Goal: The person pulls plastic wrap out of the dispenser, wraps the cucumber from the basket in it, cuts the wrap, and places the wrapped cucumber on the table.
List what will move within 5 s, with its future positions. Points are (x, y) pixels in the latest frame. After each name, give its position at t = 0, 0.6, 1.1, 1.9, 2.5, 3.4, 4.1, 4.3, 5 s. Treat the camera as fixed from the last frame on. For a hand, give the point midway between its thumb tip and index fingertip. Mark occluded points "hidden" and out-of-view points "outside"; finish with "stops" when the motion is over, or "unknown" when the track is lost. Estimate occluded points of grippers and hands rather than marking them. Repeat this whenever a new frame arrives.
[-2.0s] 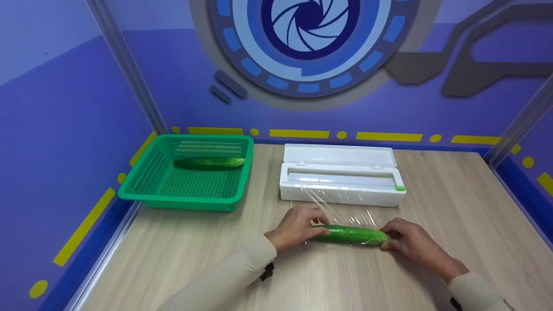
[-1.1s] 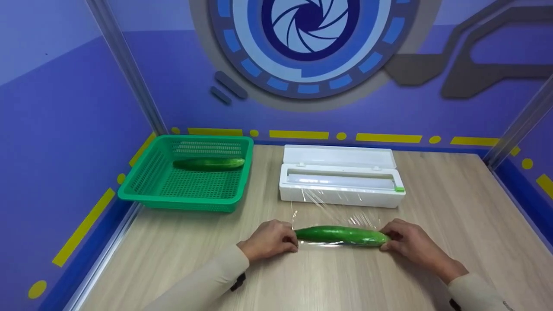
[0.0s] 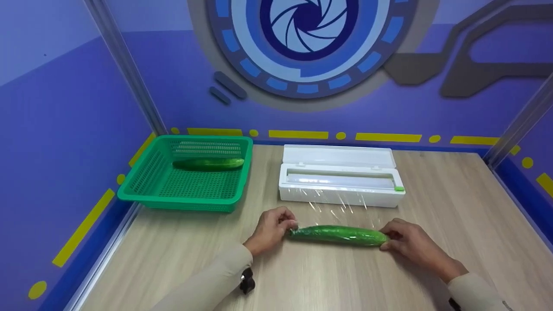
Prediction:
left hand: (298, 225) (292, 221) (290, 221) (291, 231) (299, 237) (300, 229) (303, 225) stops

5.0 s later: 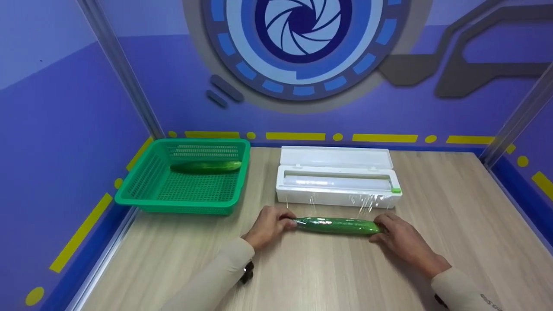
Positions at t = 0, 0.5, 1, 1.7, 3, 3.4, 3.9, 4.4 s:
right hand: (373, 235) (373, 233) (374, 227) (374, 231) (377, 235) (376, 235) (388, 217) (398, 189)

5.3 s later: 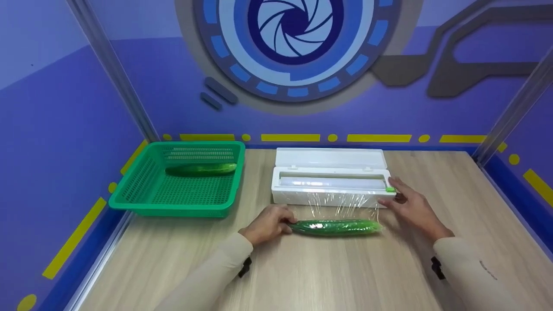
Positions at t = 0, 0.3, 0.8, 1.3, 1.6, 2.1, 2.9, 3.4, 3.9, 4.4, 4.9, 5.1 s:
left hand: (298, 230) (297, 230) (298, 229) (298, 227) (297, 227) (298, 226) (325, 196) (342, 186) (366, 182) (378, 181) (384, 184) (385, 185)

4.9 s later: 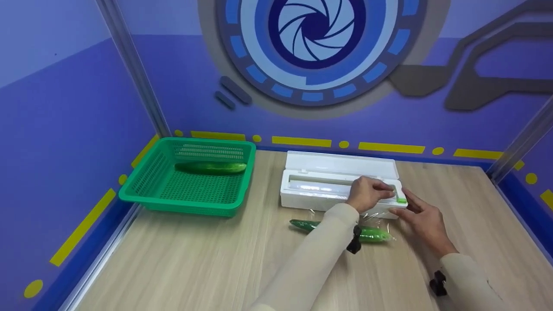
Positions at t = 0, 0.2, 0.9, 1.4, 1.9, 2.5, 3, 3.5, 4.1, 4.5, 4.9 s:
green slide cutter tab: (402, 200) (402, 200) (402, 200) (402, 201) (400, 200) (394, 200) (392, 199) (391, 199) (378, 198) stops
left hand: (395, 195) (396, 196) (402, 201) (401, 201) (399, 202) (392, 202) (395, 202) (392, 200) (380, 200) (375, 199) (380, 201)

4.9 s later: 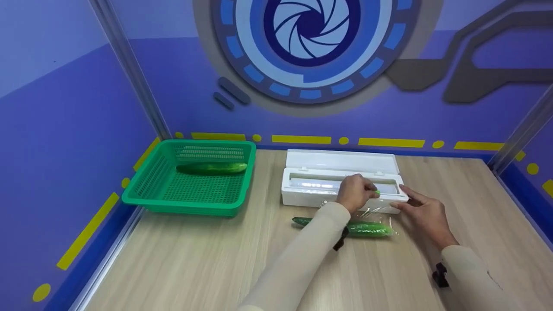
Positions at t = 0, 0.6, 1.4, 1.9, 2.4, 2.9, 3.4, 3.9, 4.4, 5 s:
clear plastic wrap sheet: (356, 216) (356, 216) (356, 216) (356, 216) (356, 216) (356, 216) (356, 216) (356, 216) (342, 211) (341, 211)
green slide cutter tab: (376, 193) (372, 193) (347, 191) (341, 191) (312, 189) (293, 188) (287, 187) stops
left hand: (380, 196) (376, 195) (351, 193) (343, 192) (316, 190) (298, 190) (292, 189) (301, 195) stops
right hand: (400, 197) (400, 198) (400, 198) (400, 198) (399, 198) (400, 198) (400, 198) (400, 198) (398, 199) (392, 211)

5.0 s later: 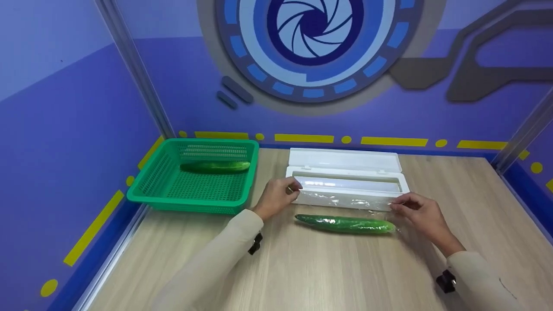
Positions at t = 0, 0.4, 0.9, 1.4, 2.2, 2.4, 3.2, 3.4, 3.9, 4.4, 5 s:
clear plastic wrap sheet: (345, 206) (345, 207) (345, 213) (346, 219) (346, 227) (346, 228) (344, 227) (344, 225) (345, 221) (344, 223) (346, 226)
left hand: (303, 194) (302, 198) (298, 203) (300, 212) (298, 234) (298, 237) (302, 233) (303, 230) (307, 218) stops
right hand: (395, 209) (395, 211) (399, 216) (403, 222) (404, 237) (404, 239) (392, 239) (391, 237) (393, 229) (386, 228) (383, 237)

